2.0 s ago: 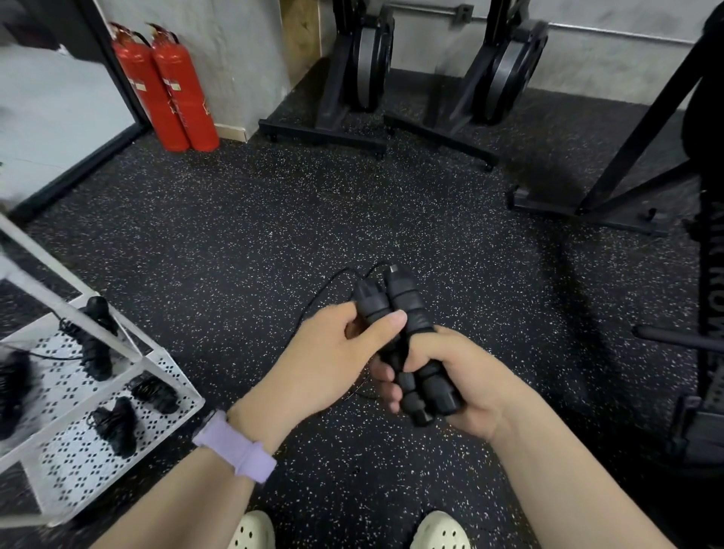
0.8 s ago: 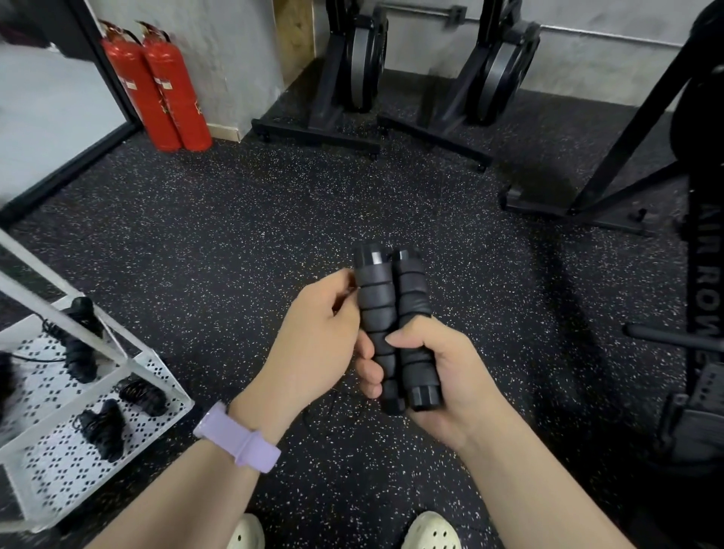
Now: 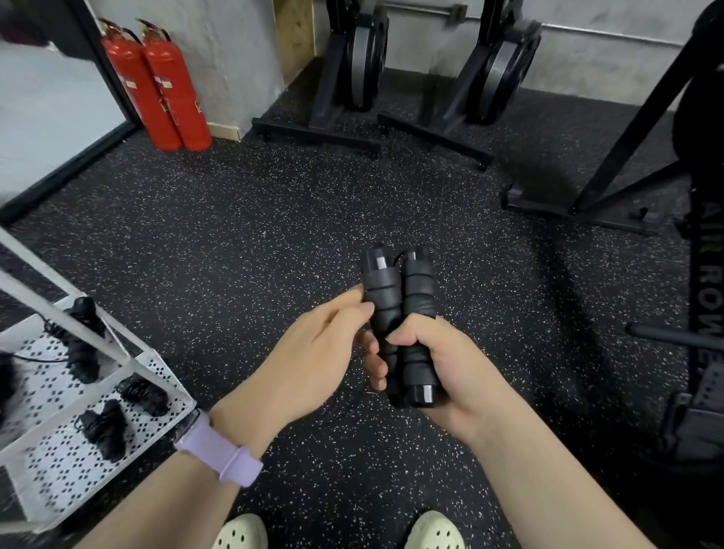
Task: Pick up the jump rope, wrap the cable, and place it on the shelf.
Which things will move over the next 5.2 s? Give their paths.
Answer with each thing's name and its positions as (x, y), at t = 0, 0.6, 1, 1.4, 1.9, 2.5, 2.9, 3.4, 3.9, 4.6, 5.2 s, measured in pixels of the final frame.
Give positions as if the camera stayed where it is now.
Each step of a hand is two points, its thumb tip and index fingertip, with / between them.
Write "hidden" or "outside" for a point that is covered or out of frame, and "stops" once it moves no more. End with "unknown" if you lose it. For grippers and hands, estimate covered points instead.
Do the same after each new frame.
black jump rope: (402, 321) (454, 293) (476, 300) (376, 407) (399, 339) (415, 316) (426, 310) (450, 299) (376, 417) (388, 337) (456, 292)
left hand: (368, 299)/(406, 304) (364, 297)/(372, 353) (340, 296)/(313, 328) (378, 323)/(355, 336) (341, 328)/(353, 340) (367, 294)/(379, 328) (374, 290)/(376, 325) (341, 282)/(314, 324) (394, 351)/(342, 364) (343, 317)/(350, 333) (332, 288)/(319, 340)
right hand: (380, 341)/(356, 315) (429, 306)/(407, 279) (456, 316)/(454, 314) (386, 434)/(401, 434) (374, 389)/(399, 382) (380, 335)/(384, 326) (386, 316)/(385, 306) (409, 311)/(431, 297) (371, 486)/(365, 424) (362, 379)/(351, 300) (421, 287)/(433, 280)

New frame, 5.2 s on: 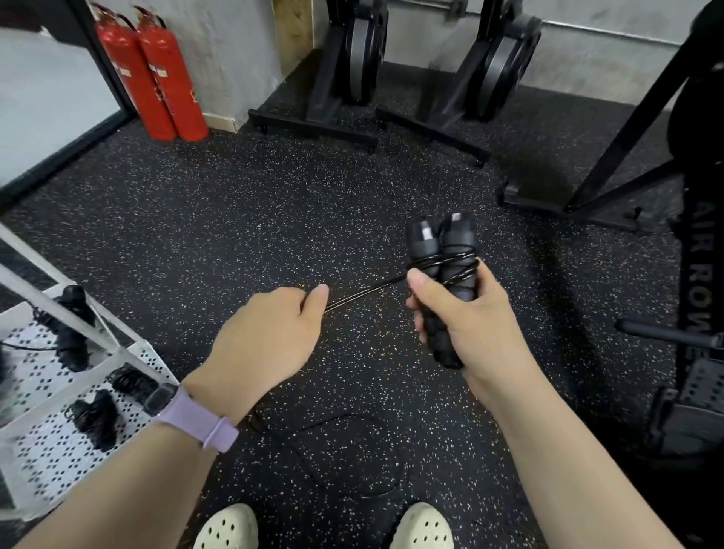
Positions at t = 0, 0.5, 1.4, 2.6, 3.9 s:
black jump rope: (445, 283) (372, 363) (364, 341) (360, 416) (385, 307)
left hand: (322, 278)/(308, 330) (388, 300)/(341, 332) (324, 319)/(344, 327) (396, 345)/(357, 369) (339, 287)/(329, 327)
right hand: (410, 277)/(422, 270) (350, 418)/(356, 355) (348, 380)/(331, 317) (359, 481)/(343, 424) (367, 312)/(362, 289)

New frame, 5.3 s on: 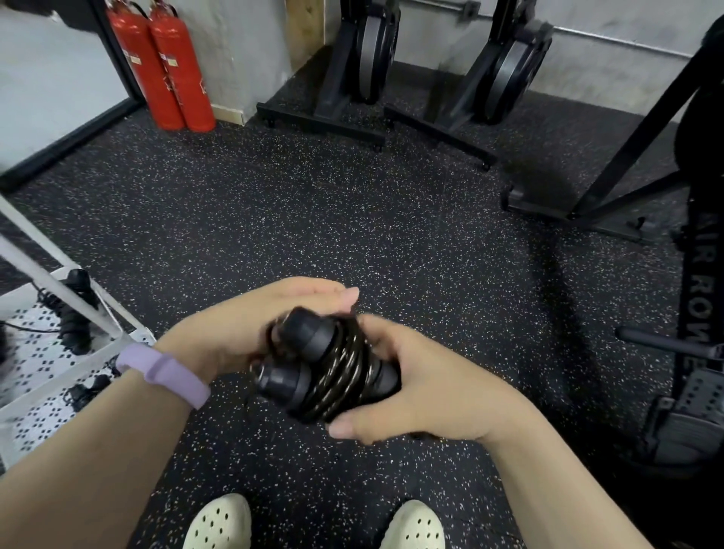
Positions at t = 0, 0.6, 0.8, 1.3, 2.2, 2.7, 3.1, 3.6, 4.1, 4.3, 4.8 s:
black jump rope: (339, 371) (413, 287) (448, 274) (401, 320) (353, 387) (402, 300) (415, 291) (419, 293) (448, 289) (449, 291) (447, 297)
left hand: (373, 305)/(351, 339) (363, 277)/(352, 328) (356, 312)/(331, 325) (400, 344)/(370, 349) (389, 317)/(346, 360) (363, 279)/(379, 299) (366, 282)/(370, 308) (368, 295)/(371, 325) (418, 316)/(417, 321) (442, 377)/(417, 338) (439, 364)/(417, 340)
right hand: (339, 433)/(325, 352) (392, 285)/(384, 269) (430, 264)/(427, 254) (426, 287)/(391, 298) (364, 389)/(335, 377) (402, 285)/(355, 286) (408, 276)/(366, 284) (396, 296)/(377, 286) (429, 275)/(405, 276) (422, 278)/(412, 285) (430, 268)/(415, 277)

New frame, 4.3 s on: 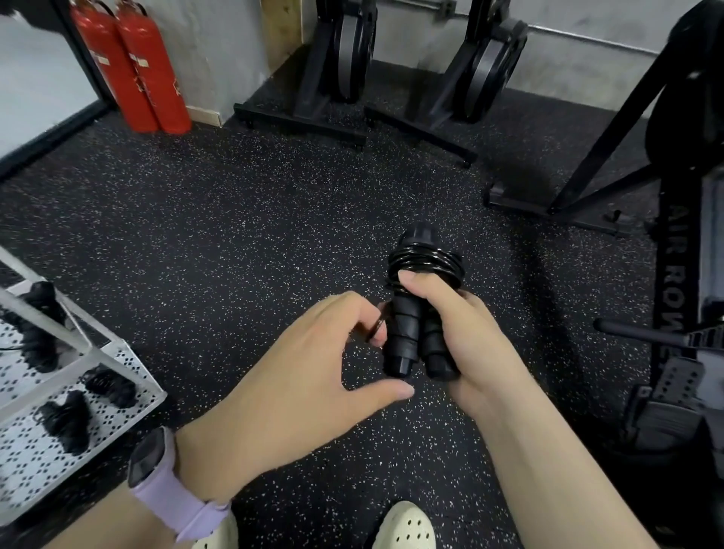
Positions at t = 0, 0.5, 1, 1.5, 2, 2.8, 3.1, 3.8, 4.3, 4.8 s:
black jump rope: (423, 294) (421, 300) (425, 298) (424, 302) (429, 295) (436, 291) (428, 295) (417, 287) (400, 280) (396, 275)
left hand: (416, 383)/(390, 344) (414, 370)/(391, 346) (403, 357)/(383, 341) (410, 350)/(388, 340) (402, 333)/(375, 339) (392, 327)/(388, 327) (392, 324)/(391, 326) (384, 292)/(378, 314) (384, 294)/(375, 291) (380, 298)/(362, 277)
right hand: (395, 281)/(387, 288) (403, 271)/(390, 280) (408, 265)/(389, 274) (423, 258)/(402, 272) (429, 252)/(402, 268) (418, 259)/(405, 268) (402, 264)/(390, 272) (391, 267)/(387, 267) (412, 253)/(376, 256) (420, 245)/(377, 255)

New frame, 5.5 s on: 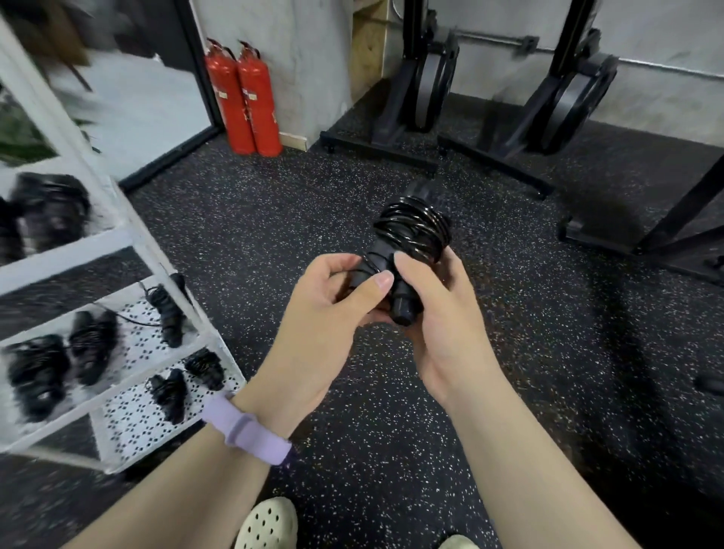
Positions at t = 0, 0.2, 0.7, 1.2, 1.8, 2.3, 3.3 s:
black jump rope: (405, 249) (328, 251) (112, 352) (83, 415) (121, 445) (117, 415) (121, 414)
left hand: (382, 281)/(369, 263) (308, 282)/(288, 271) (106, 377)/(88, 390) (79, 445)/(79, 455) (123, 481)/(122, 483) (123, 442)/(113, 440) (125, 440)/(118, 435)
right hand: (394, 261)/(407, 237) (305, 263)/(332, 234) (112, 351)/(124, 326) (64, 417)/(92, 379) (137, 455)/(156, 443) (133, 436)/(130, 438) (150, 434)/(141, 418)

